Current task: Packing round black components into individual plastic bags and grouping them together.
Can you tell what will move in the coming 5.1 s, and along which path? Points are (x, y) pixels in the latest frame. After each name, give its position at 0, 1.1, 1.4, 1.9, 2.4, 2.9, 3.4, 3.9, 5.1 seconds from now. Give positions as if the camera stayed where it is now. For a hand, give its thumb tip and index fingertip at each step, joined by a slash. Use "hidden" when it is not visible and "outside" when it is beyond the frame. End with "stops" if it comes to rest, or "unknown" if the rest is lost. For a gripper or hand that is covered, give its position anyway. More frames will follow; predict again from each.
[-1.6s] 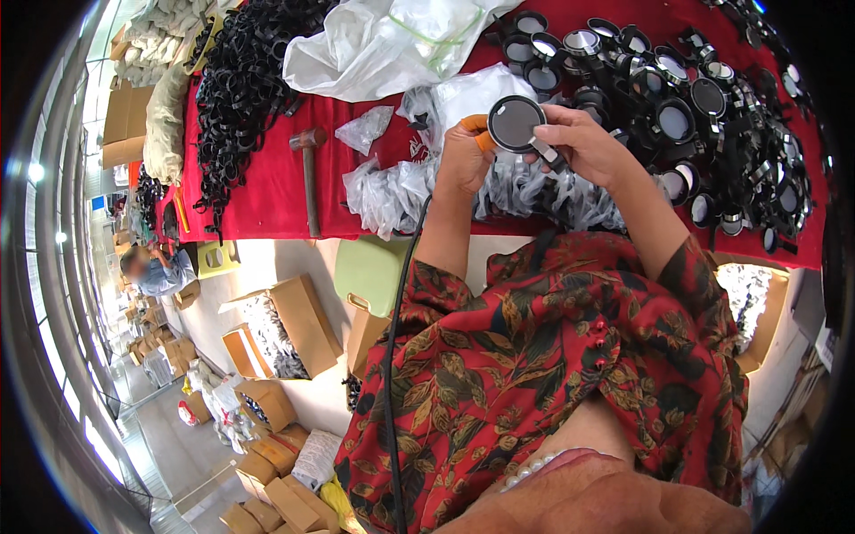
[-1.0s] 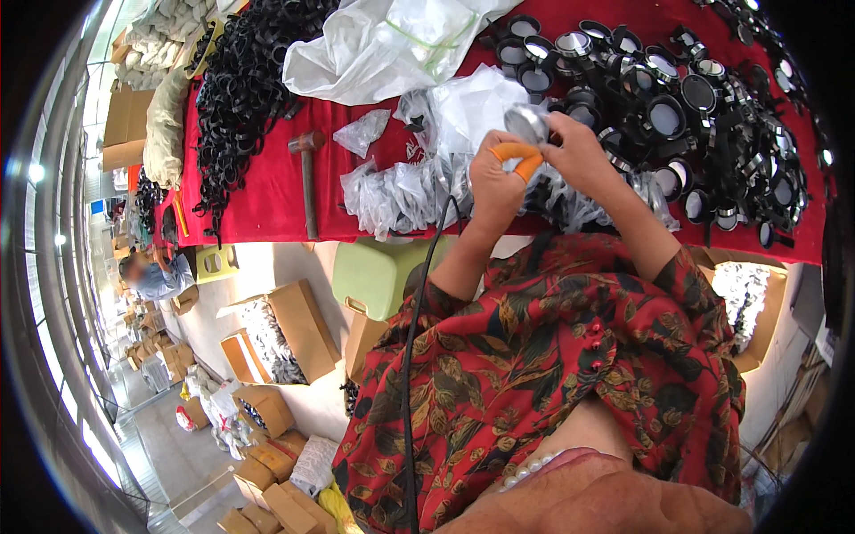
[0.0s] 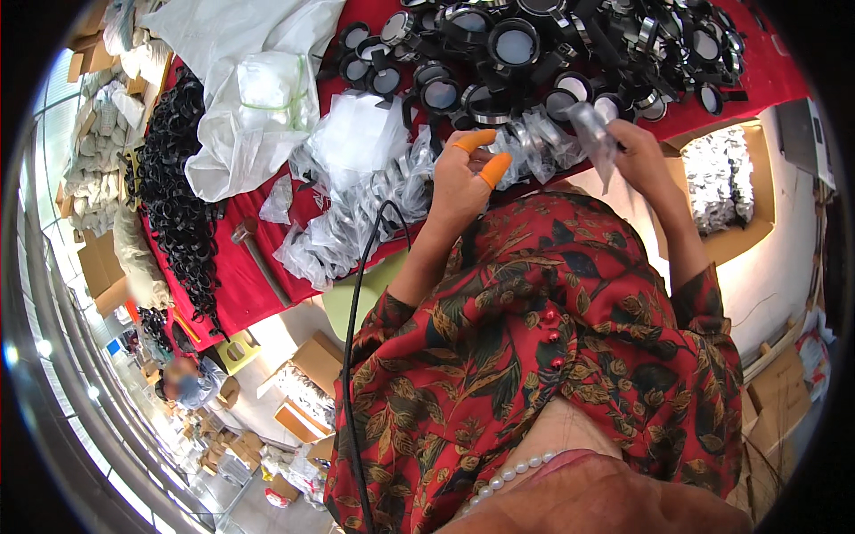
round black component with metal rim: (589, 129) (561, 130) hidden hidden hidden hidden hidden hidden (522, 148)
small clear plastic bag: (593, 139) (563, 136) (558, 148) stops
round black component with metal rim: hidden hidden hidden (610, 91) (554, 101) (567, 118) (575, 113) (570, 144) (571, 111)
left hand: (506, 161)/(493, 138) (538, 142)/(542, 113) (550, 140)/(566, 132) (556, 139)/(563, 138) (564, 108)/(547, 81) (551, 85)/(572, 107) (551, 134)/(553, 126) (560, 140)/(564, 126) (395, 128)/(383, 125)
right hand: (610, 144)/(605, 128) (570, 103)/(573, 96) (587, 99)/(592, 91) (624, 80)/(625, 69) (570, 105)/(568, 105) (599, 115)/(582, 89) (593, 127)/(598, 115) (578, 139)/(585, 126) (579, 135)/(587, 125)

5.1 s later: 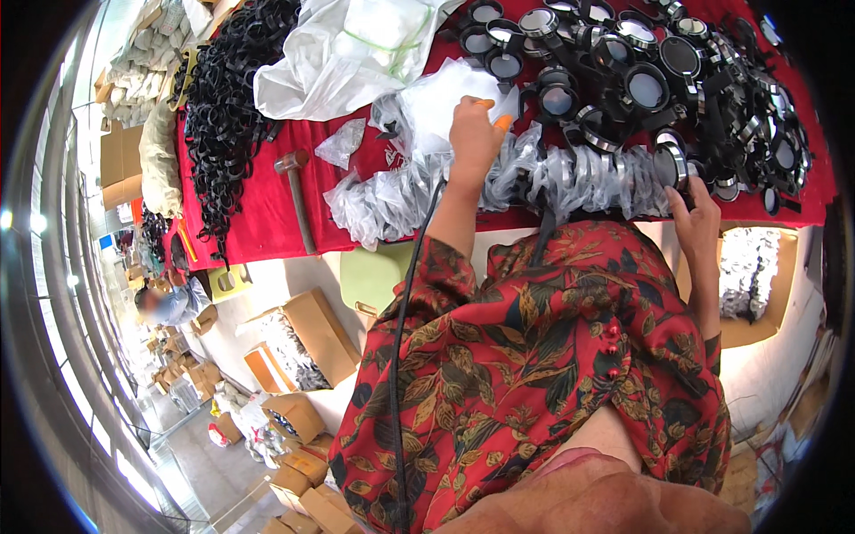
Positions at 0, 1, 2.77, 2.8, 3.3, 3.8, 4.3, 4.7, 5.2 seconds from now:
round black component with metal rim: (671, 166) (647, 164) (491, 135) (499, 127) (545, 146) (593, 137) (726, 157) (674, 195) (677, 182)
small clear plastic bag: hidden (475, 111) (476, 179) (479, 180) (528, 192) (593, 147) (719, 169) (676, 206) (676, 191)
left hand: (503, 114)/(491, 106) (465, 101)/(463, 112) (479, 144)/(477, 131) (477, 146)/(476, 133) (519, 152)/(517, 142) (610, 204)/(607, 200) (645, 201)/(640, 180) (643, 188)/(632, 170) (518, 132)/(508, 122)
right hand: (670, 190)/(679, 184) (654, 188)/(661, 177) (536, 130)/(517, 127) (544, 123)/(525, 122) (584, 145)/(558, 132) (594, 167)/(602, 146) (707, 172)/(716, 165) (662, 187)/(661, 178) (671, 191)/(669, 169)

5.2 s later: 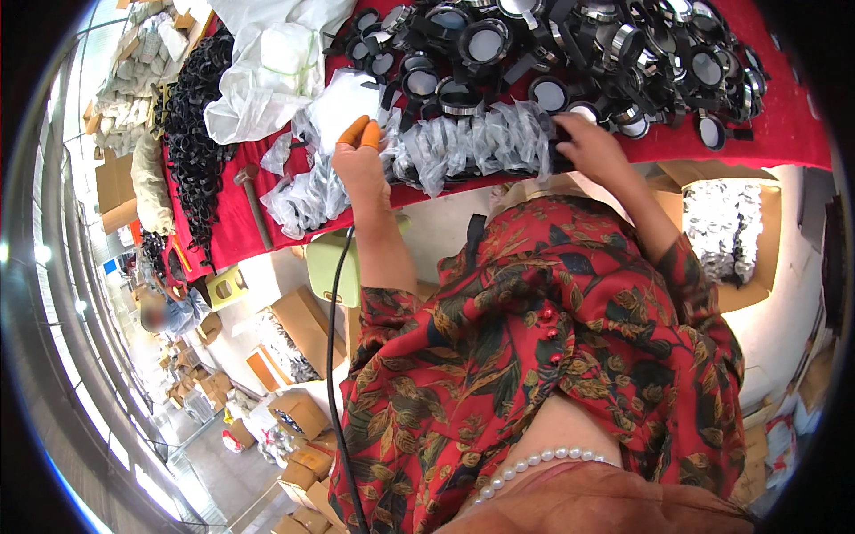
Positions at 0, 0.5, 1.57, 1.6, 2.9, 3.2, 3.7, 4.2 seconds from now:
round black component with metal rim: (583, 116) (583, 115) (550, 181) (550, 180) (452, 90) (491, 91) (558, 125) (567, 128)
small clear plastic bag: hidden (348, 110) (336, 116) (336, 115) (411, 87) (482, 103) (556, 129) (565, 132)
left hand: (370, 124)/(366, 117) (360, 117)/(350, 115) (321, 107)/(320, 109) (320, 108)/(319, 110) (463, 127)/(461, 122) (533, 178)/(533, 167) (411, 117)/(416, 110) (349, 111)/(343, 108)
right hand: (565, 141)/(557, 118) (587, 137)/(590, 136) (549, 203)/(551, 168) (551, 206)/(554, 167) (474, 127)/(479, 108) (514, 109)/(522, 87) (583, 149)/(579, 138) (629, 134)/(634, 123)

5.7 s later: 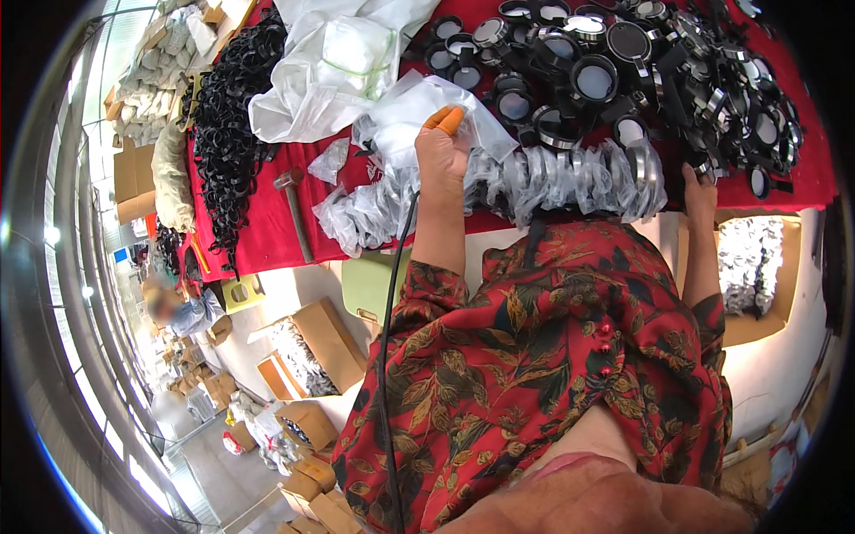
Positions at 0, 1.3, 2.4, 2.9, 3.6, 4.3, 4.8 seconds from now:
round black component with metal rim: (703, 168) (496, 93) (437, 108) (418, 158) (471, 145) (492, 151) (539, 118)
small clear plastic bag: (470, 123) (469, 135) (438, 146) (447, 168) (451, 146) (485, 172) (527, 114)
left hand: (454, 113)/(446, 105) (451, 138)/(429, 114) (443, 136)/(422, 114) (447, 144)/(420, 118) (495, 171)/(466, 125) (470, 151)/(445, 105) (549, 178)/(532, 135)
right hand: (687, 164)/(691, 174) (506, 112)/(511, 109) (472, 133)/(478, 126) (471, 178)/(443, 110) (508, 168)/(503, 125) (534, 176)/(516, 149) (559, 148)/(572, 133)

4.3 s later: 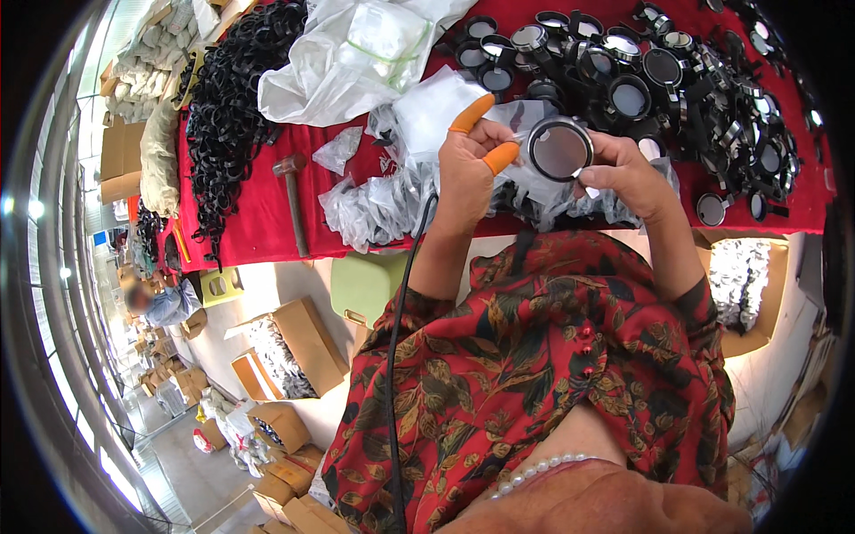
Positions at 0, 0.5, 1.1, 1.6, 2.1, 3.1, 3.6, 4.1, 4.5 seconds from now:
round black component with metal rim: (558, 150) (588, 127) (690, 202) (678, 188) stops
small clear plastic bag: (537, 171) (583, 120) (689, 209) (679, 193) stops
round black component with metal rim: (711, 210) (711, 210) (711, 210) (709, 203) (706, 201) (718, 202) (714, 206) (734, 209) (636, 154)
small clear plastic bag: hidden hidden hidden hidden (501, 141) (492, 132) (493, 136) (473, 137) (499, 138)
left hand: (515, 150)/(492, 101) (589, 185)/(578, 141) (556, 172)/(549, 147) (474, 123)/(454, 108) (467, 128)/(453, 117) (499, 137)/(493, 134) (502, 148)/(492, 138) (481, 130)/(472, 129) (506, 142)/(476, 117)
right hand: (582, 181)/(560, 153) (596, 158)/(606, 145) (685, 221)/(691, 215) (705, 224)/(706, 201) (713, 219)/(715, 189) (725, 205)/(735, 209) (718, 219)/(723, 212) (722, 216)/(729, 212) (637, 187)/(641, 168)

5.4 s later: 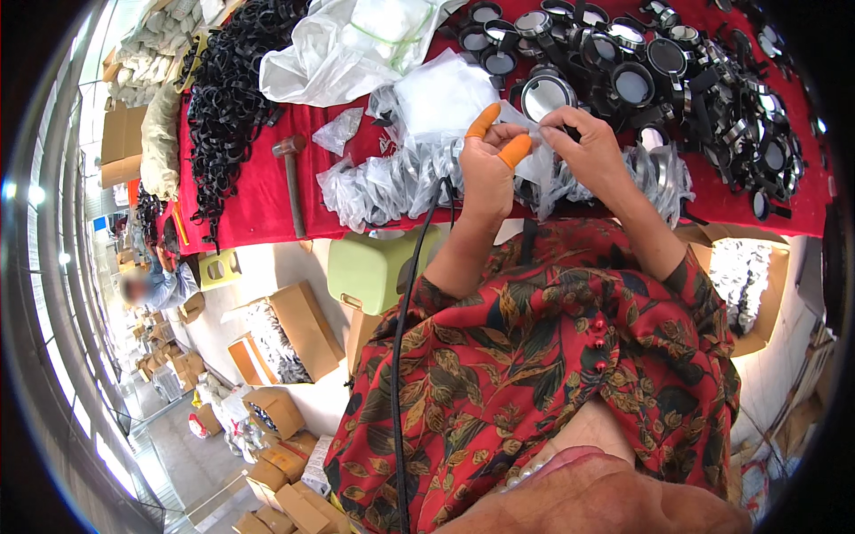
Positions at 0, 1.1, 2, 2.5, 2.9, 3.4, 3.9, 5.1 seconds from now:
round black component with metal rim: (546, 100) (576, 102) (569, 134) (672, 130) (714, 206) (694, 176) (677, 182) (685, 190)
small clear plastic bag: (526, 144) (532, 140) (551, 116) (662, 141) (713, 208) (695, 178) (676, 184) (685, 194)
left hand: (528, 139)/(497, 107) (508, 137)/(477, 109) (552, 167)/(540, 121) (621, 219)/(626, 170) (568, 164)/(555, 128) (555, 154)/(545, 126) (538, 136)/(523, 112) (448, 110)/(444, 110)
right hand: (547, 136)/(544, 129) (572, 134)/(570, 127) (575, 171)/(585, 141) (644, 177)/(651, 141) (718, 234)/(720, 217) (701, 198)/(700, 189) (683, 204)/(681, 195) (703, 157)/(719, 151)

